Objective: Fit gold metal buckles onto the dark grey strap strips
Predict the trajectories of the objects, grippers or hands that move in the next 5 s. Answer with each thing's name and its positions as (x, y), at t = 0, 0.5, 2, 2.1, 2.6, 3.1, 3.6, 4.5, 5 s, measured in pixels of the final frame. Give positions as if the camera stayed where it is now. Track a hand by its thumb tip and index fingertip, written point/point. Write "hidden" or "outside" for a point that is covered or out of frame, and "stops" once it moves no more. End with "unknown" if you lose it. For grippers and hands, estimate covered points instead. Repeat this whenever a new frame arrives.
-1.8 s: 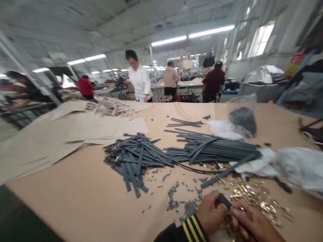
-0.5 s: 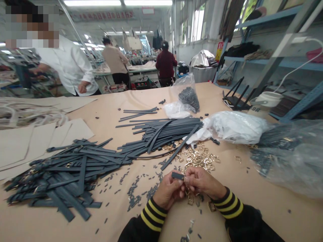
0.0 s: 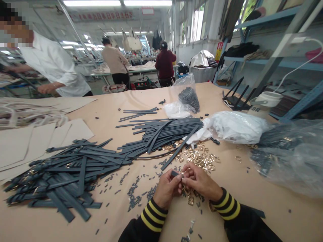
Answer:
dark grey strap strip: (176, 175) (176, 176) (177, 179) (178, 179) (181, 182) (185, 185) (213, 192) (208, 175) (206, 174)
small dark grey keeper loop: hidden hidden hidden hidden hidden hidden hidden (217, 141) (189, 178)

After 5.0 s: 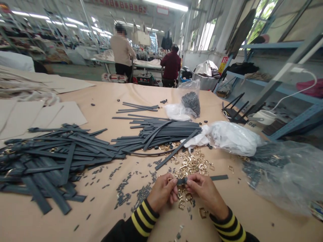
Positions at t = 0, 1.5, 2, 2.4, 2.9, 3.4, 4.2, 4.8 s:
dark grey strap strip: (202, 179) (202, 178) (210, 192) (192, 193) (187, 193) (189, 194) (187, 199) (174, 201)
gold metal buckle: (177, 182) (179, 185) (182, 191) (182, 189) (183, 189) (184, 190) hidden hidden
small dark grey keeper loop: (184, 182) (189, 182) (191, 191) (186, 191) (186, 192) (187, 194) hidden hidden
left hand: (179, 178)/(176, 185) (182, 182)/(180, 189) (185, 188)/(184, 193) (183, 189)/(183, 193) (182, 192)/(183, 194) (184, 193)/(183, 196) (184, 202)/(182, 196) unknown
right hand: (186, 181)/(188, 184) (194, 184)/(189, 171) (193, 194)/(198, 198) (190, 192)/(193, 203) (187, 193)/(193, 201) (188, 195)/(193, 206) unknown

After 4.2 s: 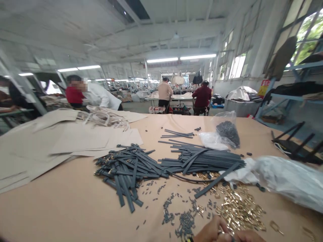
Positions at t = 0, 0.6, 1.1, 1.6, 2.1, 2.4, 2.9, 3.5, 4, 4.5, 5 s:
dark grey strap strip: (236, 239) (221, 234) (208, 230) hidden hidden hidden hidden hidden hidden hidden hidden
dark grey strap strip: (218, 179) (218, 179) (218, 179) (218, 177) (241, 212) (245, 218) (231, 212) (255, 227) (259, 237) outside outside

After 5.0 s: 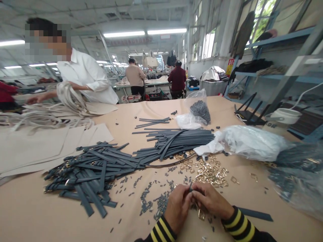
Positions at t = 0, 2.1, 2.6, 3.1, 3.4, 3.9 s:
dark grey strap strip: (230, 207) hidden hidden (194, 187) (200, 191) (205, 198)
dark grey strap strip: (171, 164) (179, 166) (178, 168) (171, 166) stops
small dark grey keeper loop: hidden hidden hidden (182, 174) (187, 182) (187, 182)
left hand: (191, 193)/(193, 194) (169, 157)/(170, 158) (176, 159)/(176, 161) (182, 176)/(181, 173) (188, 184)/(184, 181) (186, 182)/(185, 184)

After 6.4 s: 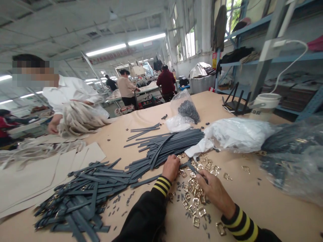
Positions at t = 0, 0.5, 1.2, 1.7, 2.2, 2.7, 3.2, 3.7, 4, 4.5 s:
dark grey strap strip: (201, 177) (200, 176) (198, 180) (188, 189) (189, 188) (191, 188) (188, 191) (189, 193) (190, 194) (184, 194)
dark grey strap strip: (160, 176) (153, 188) stops
gold metal buckle: hidden hidden hidden (183, 193) (184, 198) (184, 195) (184, 194) (182, 196) (181, 196) (175, 191)
left hand: (180, 163)/(182, 165) (202, 211)/(202, 207) (189, 206)/(192, 201) (184, 193)/(183, 194) (183, 197)/(184, 200) (181, 195)/(183, 199) (184, 196)/(187, 196) (184, 194)/(184, 199) (182, 194)/(182, 199) (174, 189)/(175, 189)
right hand: (197, 175)/(198, 182) (198, 179)/(198, 181) (193, 186)/(193, 186) (183, 193)/(187, 200) (184, 193)/(188, 198) (184, 193)/(188, 196) (184, 197)/(185, 200) (185, 199)/(188, 204) (185, 200)/(187, 201) (185, 198)/(181, 200)

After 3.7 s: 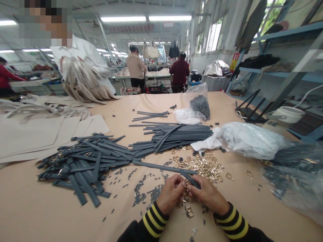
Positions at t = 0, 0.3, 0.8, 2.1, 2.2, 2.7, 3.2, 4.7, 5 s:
dark grey strap strip: (193, 182) (193, 183) (188, 182) (181, 184) (181, 183) (181, 180) (180, 179) (182, 183) (185, 183)
gold metal buckle: (185, 183) (185, 182) (180, 176) (186, 188) (187, 188) (186, 187) (185, 183) (187, 182) hidden
left hand: (188, 182)/(186, 186) (187, 181)/(185, 185) (180, 175)/(180, 175) (187, 184)/(184, 185) (187, 183)/(184, 185) (186, 183)/(189, 189) (186, 183)/(186, 186) (185, 185)/(187, 187) (186, 186)/(189, 185)
right hand: (188, 186)/(190, 191) (188, 186)/(189, 188) (190, 185)/(184, 186) (188, 187)/(190, 188) (189, 186)/(190, 187) (187, 187)/(186, 189) (186, 185)/(188, 187) (187, 184)/(190, 185) (188, 182)/(192, 185)

